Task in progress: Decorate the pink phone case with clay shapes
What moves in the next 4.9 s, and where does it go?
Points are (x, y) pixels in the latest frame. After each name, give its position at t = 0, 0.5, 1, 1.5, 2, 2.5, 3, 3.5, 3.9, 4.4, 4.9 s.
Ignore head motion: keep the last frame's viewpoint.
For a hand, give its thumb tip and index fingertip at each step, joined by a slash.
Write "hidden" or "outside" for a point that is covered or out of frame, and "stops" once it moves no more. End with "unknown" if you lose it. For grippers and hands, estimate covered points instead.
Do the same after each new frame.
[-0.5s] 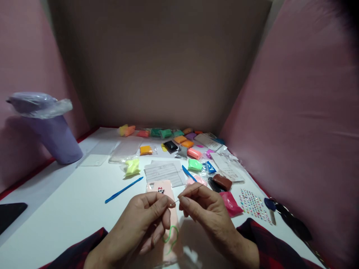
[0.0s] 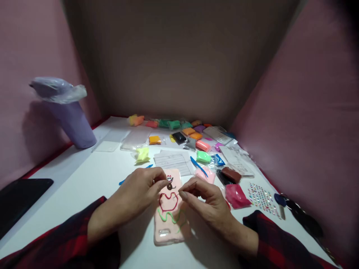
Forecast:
thin white toothpick: (178, 194) (164, 206) hidden hidden hidden hidden hidden hidden hidden hidden (191, 191)
left hand: (165, 181)/(165, 188) (152, 192)/(155, 197) (153, 191)/(155, 197) (152, 192)/(155, 200) (153, 204)/(157, 210) (155, 206)/(155, 211) (152, 204)/(156, 209) (152, 202)/(156, 208) (152, 201)/(156, 209) (152, 201)/(156, 208) (151, 172)/(158, 174)
right hand: (181, 193)/(180, 198) (168, 204)/(165, 211) (167, 205)/(164, 212) (167, 206)/(164, 211) (166, 206)/(162, 211) (166, 207)/(162, 212) (168, 207)/(163, 210) (167, 207)/(163, 211) (166, 208)/(162, 212) (167, 207)/(162, 210) (196, 186)/(195, 190)

